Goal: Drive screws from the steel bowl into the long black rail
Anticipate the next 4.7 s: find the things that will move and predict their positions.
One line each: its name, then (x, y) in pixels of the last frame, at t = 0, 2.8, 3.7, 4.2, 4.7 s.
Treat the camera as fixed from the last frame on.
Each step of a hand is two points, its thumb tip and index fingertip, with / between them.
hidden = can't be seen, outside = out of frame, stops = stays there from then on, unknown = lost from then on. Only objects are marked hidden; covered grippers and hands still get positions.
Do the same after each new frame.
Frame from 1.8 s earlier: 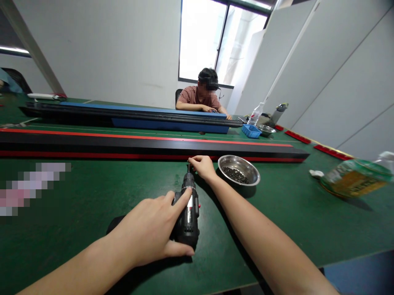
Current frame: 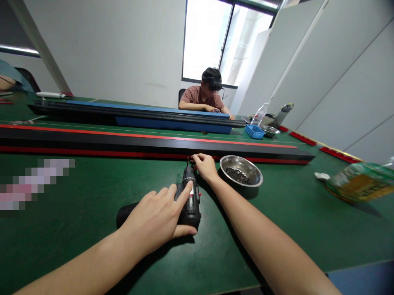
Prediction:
right hand: (193, 156)/(190, 158) (208, 175)/(198, 181) (236, 168)/(236, 171) (234, 169)/(235, 172) (232, 173)/(231, 173)

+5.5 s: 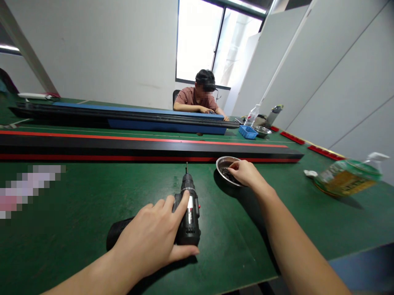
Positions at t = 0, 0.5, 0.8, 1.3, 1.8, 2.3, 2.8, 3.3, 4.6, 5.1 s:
small dark screw: hidden hidden hidden hidden hidden (225, 156) (188, 161) stops
right hand: (229, 171)/(228, 172) (229, 171)/(229, 173) (228, 174)/(229, 176) (228, 173)/(228, 175) (228, 171)/(228, 174) (226, 157)/(225, 158) (189, 158)/(188, 160) (188, 161)/(187, 163) (187, 157)/(184, 162) (190, 156)/(187, 160)

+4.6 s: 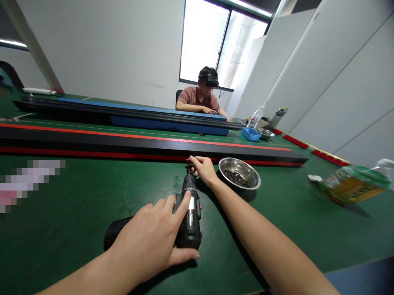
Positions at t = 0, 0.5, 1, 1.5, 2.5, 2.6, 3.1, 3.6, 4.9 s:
black cordless drill: (185, 219) (186, 215) (185, 207) (185, 207) (183, 211) (183, 211) (183, 211) (184, 216) (186, 215)
small dark screw: hidden hidden hidden hidden hidden hidden (232, 168) (189, 158) (188, 161)
left hand: (196, 251)/(191, 195) (198, 247)/(191, 193) (197, 230)/(189, 184) (197, 233)/(189, 185) (193, 234)/(189, 188) (193, 234)/(189, 188) (193, 233)/(190, 187) (194, 244)/(190, 193) (197, 245)/(191, 192)
right hand: (190, 157)/(186, 161) (192, 156)/(189, 160) (193, 157)/(190, 160) (192, 157)/(189, 159) (230, 181)/(231, 181) (232, 179)/(231, 179) (235, 170)/(231, 169) (191, 154)/(190, 159) (189, 158)/(188, 162)

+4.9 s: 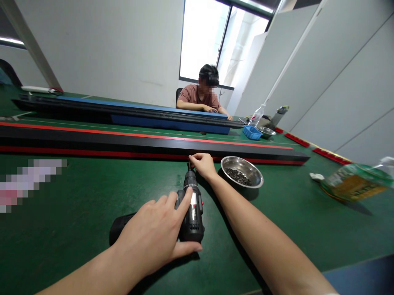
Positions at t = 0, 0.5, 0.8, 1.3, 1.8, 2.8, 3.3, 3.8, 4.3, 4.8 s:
black cordless drill: (188, 214) (188, 214) (188, 214) (188, 214) (188, 214) (186, 207) (186, 206) (186, 207) (186, 211) (186, 213)
left hand: (199, 244)/(192, 191) (198, 243)/(192, 191) (198, 244)/(192, 191) (198, 243)/(192, 191) (198, 242)/(192, 191) (198, 231)/(191, 184) (198, 232)/(190, 184) (198, 233)/(191, 184) (197, 239)/(191, 188) (196, 240)/(191, 189)
right hand: (189, 156)/(188, 161) (189, 157)/(187, 160) (192, 152)/(188, 159) (190, 152)/(186, 159) (192, 151)/(188, 157) (195, 151)/(189, 157) (193, 152)/(188, 157) (226, 146)/(224, 153) (233, 177)/(233, 176) (231, 170)/(232, 175)

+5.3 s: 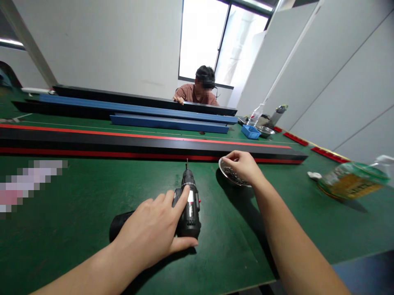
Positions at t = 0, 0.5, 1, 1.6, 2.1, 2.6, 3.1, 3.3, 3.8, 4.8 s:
small dark screw: (223, 159) (189, 156) (187, 160) (188, 161) (187, 161) (187, 161) (187, 161) (188, 161) (188, 160) hidden
left hand: (195, 238)/(190, 189) (195, 243)/(190, 192) (197, 245)/(191, 191) (197, 245)/(191, 192) (195, 245)/(190, 191) (196, 245)/(190, 192) (195, 246)/(190, 192) (196, 244)/(191, 191) (197, 243)/(191, 190) (195, 229)/(189, 183)
right hand: (224, 159)/(225, 161) (189, 154)/(189, 159) (188, 159)/(187, 159) (187, 158)/(186, 161) (187, 159)/(186, 160) (187, 158)/(186, 161) (189, 154)/(186, 161) (192, 151)/(186, 157) (194, 150)/(187, 158) (198, 145)/(195, 154)

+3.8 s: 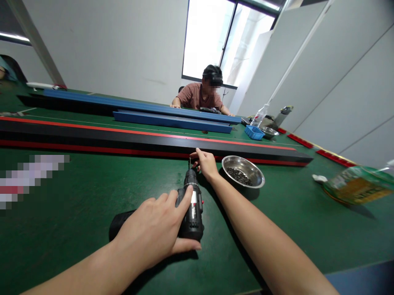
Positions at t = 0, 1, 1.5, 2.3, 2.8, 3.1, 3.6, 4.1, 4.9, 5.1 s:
black cordless drill: (188, 212) (185, 204) (184, 208) (183, 208) (183, 212) (184, 212) (184, 212) (184, 211) (186, 206) (185, 203)
left hand: (198, 242)/(192, 189) (196, 228)/(191, 181) (194, 232)/(192, 185) (195, 234)/(191, 184) (193, 238)/(192, 188) (194, 239)/(192, 188) (194, 239)/(192, 187) (194, 239)/(192, 187) (197, 232)/(192, 184) (198, 228)/(192, 182)
right hand: (196, 148)/(189, 156) (200, 143)/(197, 153) (233, 163)/(232, 167) (231, 167)/(231, 170) (193, 152)/(191, 157) (190, 155)/(188, 160) (191, 156)/(189, 161) (192, 154)/(190, 161) (194, 152)/(189, 156) (193, 153)/(189, 157)

